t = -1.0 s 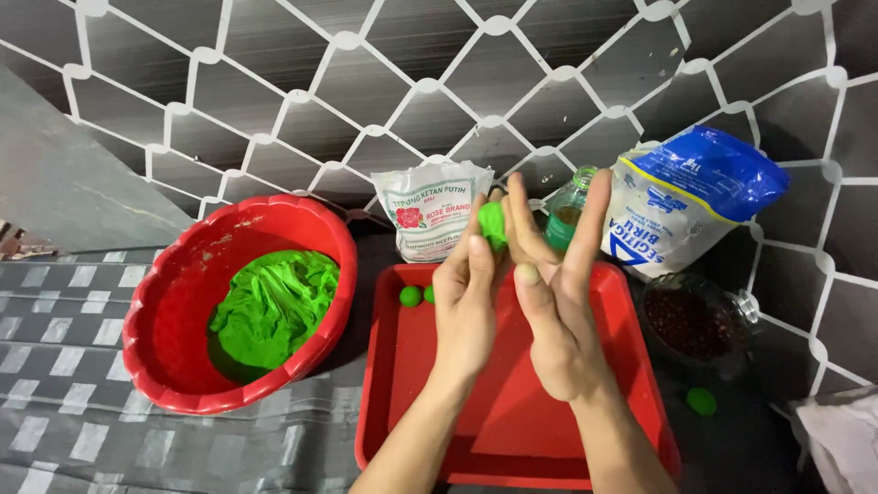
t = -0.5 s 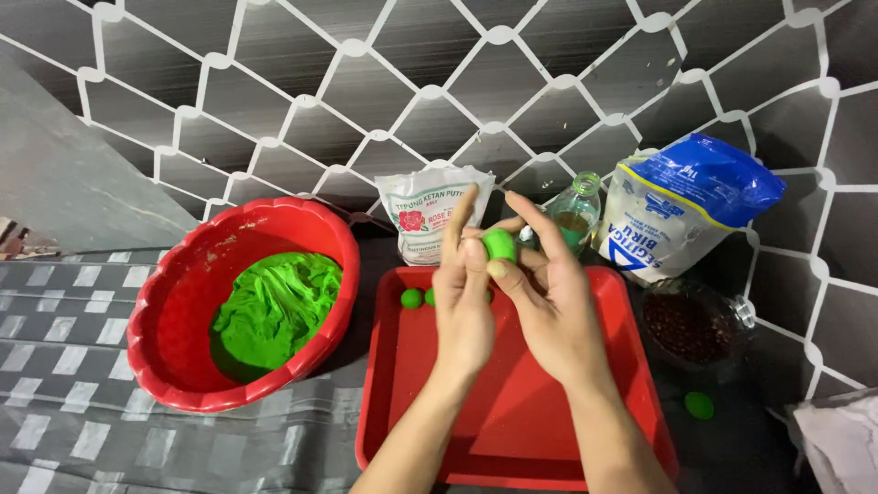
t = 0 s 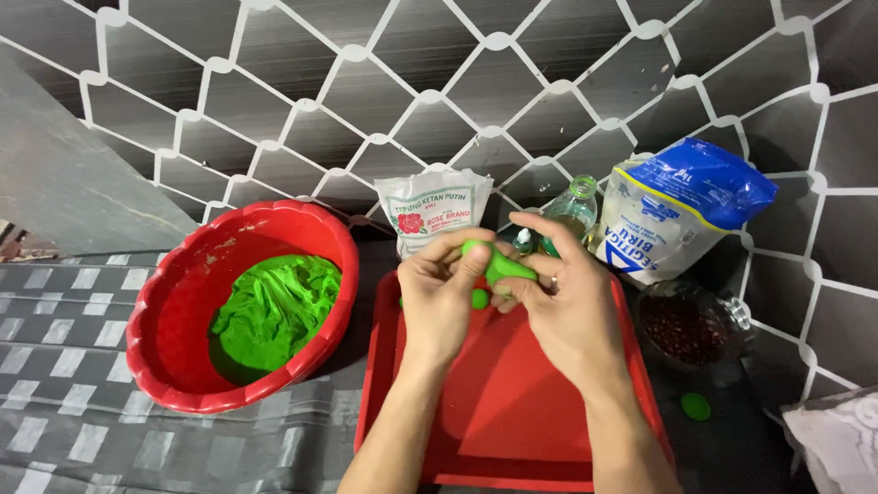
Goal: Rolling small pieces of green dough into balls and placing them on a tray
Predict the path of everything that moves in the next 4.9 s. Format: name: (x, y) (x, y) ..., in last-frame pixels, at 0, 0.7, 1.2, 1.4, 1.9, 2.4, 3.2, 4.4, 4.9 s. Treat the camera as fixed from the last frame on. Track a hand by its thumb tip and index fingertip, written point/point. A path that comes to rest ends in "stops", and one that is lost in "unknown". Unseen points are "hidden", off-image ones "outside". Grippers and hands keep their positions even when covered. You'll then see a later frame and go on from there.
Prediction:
small piece of green dough: (499, 265) (469, 230) (525, 239) (519, 260) (532, 233) (474, 237) (524, 260) (497, 236) (500, 264)
left hand: (497, 246)/(497, 230) (482, 243)/(471, 205) (484, 253)/(480, 191) (545, 264)/(538, 219) (513, 260)/(525, 213) (459, 234)/(476, 210) (542, 269)/(524, 210) (484, 239)/(497, 213) (507, 253)/(514, 234)
right hand: (501, 277)/(512, 215) (555, 283)/(587, 192) (512, 254)/(533, 197) (523, 262)/(542, 194) (559, 238)/(583, 185) (555, 263)/(541, 215) (525, 268)/(539, 192) (500, 259)/(516, 198) (513, 266)/(534, 226)

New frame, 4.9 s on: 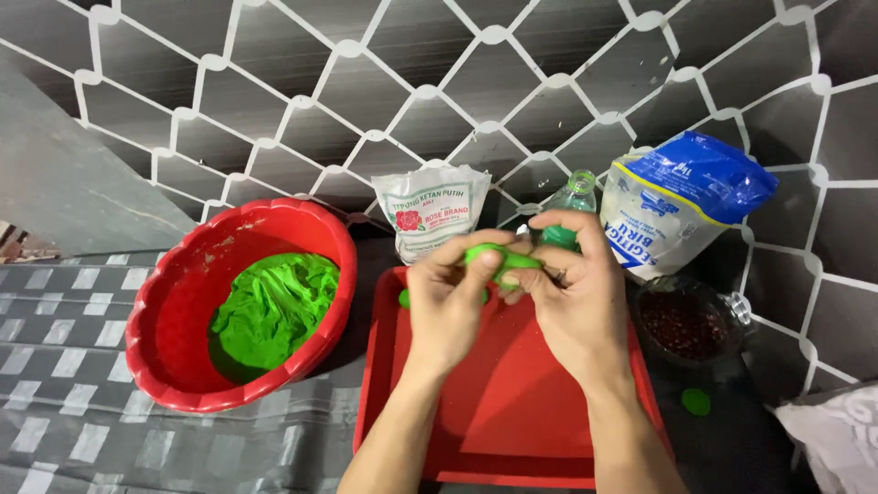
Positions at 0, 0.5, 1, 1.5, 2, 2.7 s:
small piece of green dough: (499, 261) (495, 218) (494, 241) (485, 241) (516, 255) (493, 213)
left hand: (506, 250)/(513, 231) (476, 239)/(480, 194) (476, 235)/(505, 219) (459, 233)/(501, 223) (518, 258)/(464, 193) (482, 237)/(491, 201)
right hand: (512, 263)/(533, 223) (498, 272)/(573, 184) (499, 254)/(512, 197) (484, 277)/(502, 201) (523, 264)/(533, 206) (509, 255)/(565, 181)

